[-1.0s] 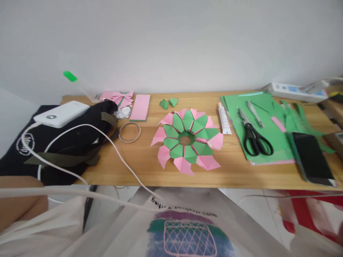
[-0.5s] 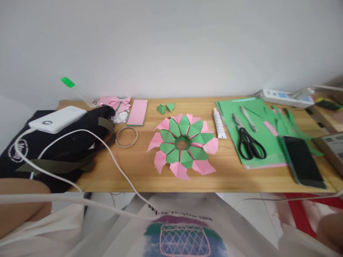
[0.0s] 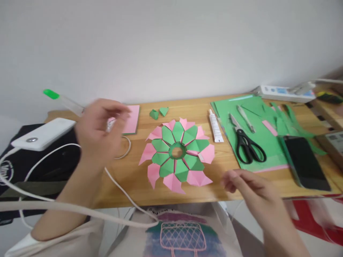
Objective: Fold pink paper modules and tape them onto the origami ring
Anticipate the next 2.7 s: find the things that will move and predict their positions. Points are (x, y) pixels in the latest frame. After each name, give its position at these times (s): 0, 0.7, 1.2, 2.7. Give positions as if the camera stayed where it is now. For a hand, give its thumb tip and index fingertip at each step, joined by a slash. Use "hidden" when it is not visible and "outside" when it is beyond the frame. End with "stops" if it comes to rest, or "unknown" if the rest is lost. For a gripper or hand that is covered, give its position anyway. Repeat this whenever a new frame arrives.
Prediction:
left hand: (131, 113)/(134, 108) (196, 153)/(193, 160) (199, 155)/(194, 163) (201, 156)/(196, 161)
right hand: (229, 172)/(225, 183) (202, 159)/(201, 160) (205, 162)/(202, 162) (205, 161)/(203, 166)

